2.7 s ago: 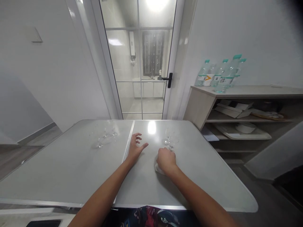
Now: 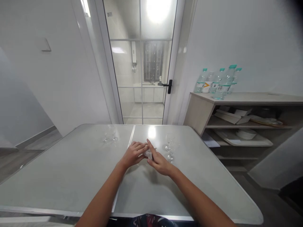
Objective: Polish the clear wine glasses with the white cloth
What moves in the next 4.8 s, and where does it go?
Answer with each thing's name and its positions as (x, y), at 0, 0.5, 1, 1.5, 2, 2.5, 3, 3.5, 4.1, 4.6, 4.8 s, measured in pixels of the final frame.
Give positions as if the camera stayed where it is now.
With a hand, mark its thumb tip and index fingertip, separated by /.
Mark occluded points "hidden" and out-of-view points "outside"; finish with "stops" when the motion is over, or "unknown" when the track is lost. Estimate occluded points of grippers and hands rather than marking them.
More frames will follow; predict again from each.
white cloth: (149, 154) (150, 148) (149, 152) (147, 152) (147, 153) (147, 151) (150, 150) (155, 146) stops
clear wine glass: (145, 151) (146, 149) (142, 149) (143, 150) (143, 151) (144, 150) (146, 149) (151, 146) stops
left hand: (146, 155)/(151, 147) (147, 157)/(144, 145) (133, 139)/(132, 144) (134, 140)/(133, 146) (132, 140)/(131, 146) (137, 142)/(136, 147) (138, 141)/(138, 146) (147, 150)/(145, 152) (148, 153)/(146, 154) stops
right hand: (149, 159)/(148, 141) (152, 151)/(150, 141) (152, 160)/(149, 141) (147, 157)/(145, 143) (145, 162)/(139, 150) (147, 156)/(144, 144) (149, 153)/(149, 141) (153, 148)/(157, 135) (154, 147)/(157, 135) unknown

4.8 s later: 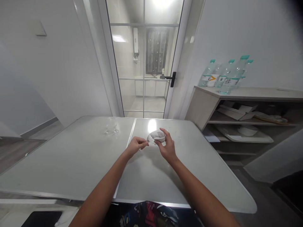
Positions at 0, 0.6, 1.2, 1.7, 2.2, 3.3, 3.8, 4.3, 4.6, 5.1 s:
white cloth: (157, 137) (154, 140) (149, 144) (145, 156) (148, 145) (147, 153) (149, 155) (156, 154) (149, 153) (146, 155)
clear wine glass: (152, 139) (151, 138) (153, 136) (146, 140) (146, 142) (146, 139) (150, 139) (159, 136) stops
left hand: (149, 143)/(148, 147) (148, 143)/(148, 151) (153, 145)/(153, 145) (146, 136)/(146, 132) (149, 147)/(144, 134) (150, 141)/(145, 131) (152, 141)/(146, 130) (143, 136)/(143, 134) (131, 133)/(129, 132) (120, 131)/(113, 130)
right hand: (156, 140)/(160, 130) (157, 141)/(157, 129) (153, 141)/(152, 139) (148, 147)/(147, 147) (151, 143)/(148, 140) (152, 158)/(145, 149) (153, 159)/(149, 152) (159, 154)/(157, 145) (151, 153)/(146, 146) (148, 154)/(142, 148)

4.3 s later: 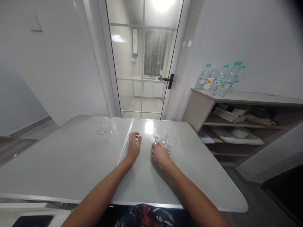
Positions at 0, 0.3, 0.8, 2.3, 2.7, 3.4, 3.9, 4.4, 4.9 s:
white cloth: (153, 155) (146, 154) (143, 156) (139, 157) (144, 158) (145, 155) (148, 144) (149, 140) (147, 146)
clear wine glass: (112, 127) (112, 127) (111, 128) (127, 130) (136, 135) (144, 139) (142, 138) (143, 141) (144, 144)
left hand: (140, 137)/(140, 135) (128, 134)/(126, 132) (117, 132)/(110, 130) (123, 128)/(127, 124) (135, 135)/(137, 129) (145, 144)/(145, 134) (140, 137)/(135, 129) (144, 146)/(143, 134) (145, 150)/(145, 139)
right hand: (156, 155)/(154, 146) (147, 154)/(143, 147) (144, 155)/(139, 149) (148, 152)/(143, 144) (143, 147)/(143, 139) (149, 142)/(147, 144) (151, 140)/(154, 143) (149, 147)/(149, 136) (151, 150)/(144, 137)

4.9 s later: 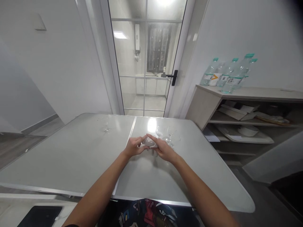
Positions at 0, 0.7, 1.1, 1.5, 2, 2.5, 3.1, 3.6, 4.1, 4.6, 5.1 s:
left hand: (148, 148)/(148, 136) (150, 149)/(150, 139) (149, 147)/(150, 137) (147, 145)/(149, 136) (149, 143)/(151, 146) (146, 139)/(146, 139) (137, 132)/(138, 138) (136, 130)/(136, 136) (139, 132)/(140, 135) (138, 131)/(141, 133) (142, 133)/(143, 136)

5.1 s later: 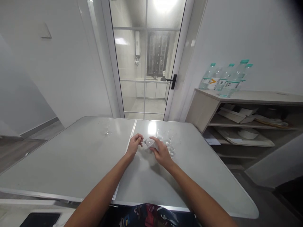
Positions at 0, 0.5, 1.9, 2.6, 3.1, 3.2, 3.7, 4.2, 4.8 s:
white cloth: (153, 145) (158, 141) (158, 152) (151, 145) (151, 139) (151, 139) (149, 159) (146, 159) (146, 151)
clear wine glass: (149, 143) (153, 139) (152, 148) (151, 136) (152, 136) (153, 137) (148, 142) (146, 143) (144, 141)
left hand: (142, 137)/(143, 140) (147, 141)/(148, 143) (147, 149)/(147, 153) (146, 140)/(146, 145) (153, 145)/(151, 147) (152, 144)/(150, 144) (146, 142)/(148, 135) (142, 143)/(146, 134) (142, 143)/(143, 132)
right hand: (152, 147)/(151, 138) (161, 141)/(164, 132) (157, 148)/(152, 145) (158, 139)/(154, 135) (154, 142)/(152, 140) (154, 142)/(152, 140) (148, 146)/(146, 150) (147, 149)/(144, 151) (146, 149)/(147, 151)

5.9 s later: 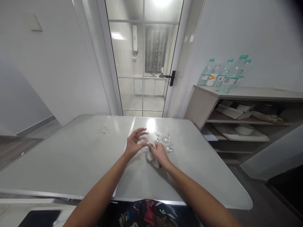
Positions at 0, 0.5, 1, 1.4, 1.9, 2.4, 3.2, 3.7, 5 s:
white cloth: (152, 156) (149, 159) (148, 159) (148, 159) (148, 160) (169, 165) (142, 160) (141, 166) (141, 167)
clear wine glass: (144, 138) (145, 137) (148, 141) (148, 141) (148, 141) (156, 141) stops
clear wine glass: (105, 126) (105, 126) (105, 126) (105, 126) (105, 126) (105, 126) (105, 126) (104, 127) (114, 125)
left hand: (148, 144)/(143, 129) (149, 141)/(142, 130) (152, 145)/(147, 132) (152, 145)/(147, 133) (152, 145)/(147, 133) (149, 143)/(144, 130) (126, 128)/(126, 127) (103, 129)/(98, 127) (118, 125)/(114, 121)
right hand: (148, 144)/(150, 150) (150, 158)/(145, 150) (150, 160)/(145, 150) (151, 160)/(146, 151) (151, 160)/(146, 151) (156, 159)/(154, 152) (145, 158)/(143, 156) (139, 160)/(136, 157) (141, 162)/(137, 155)

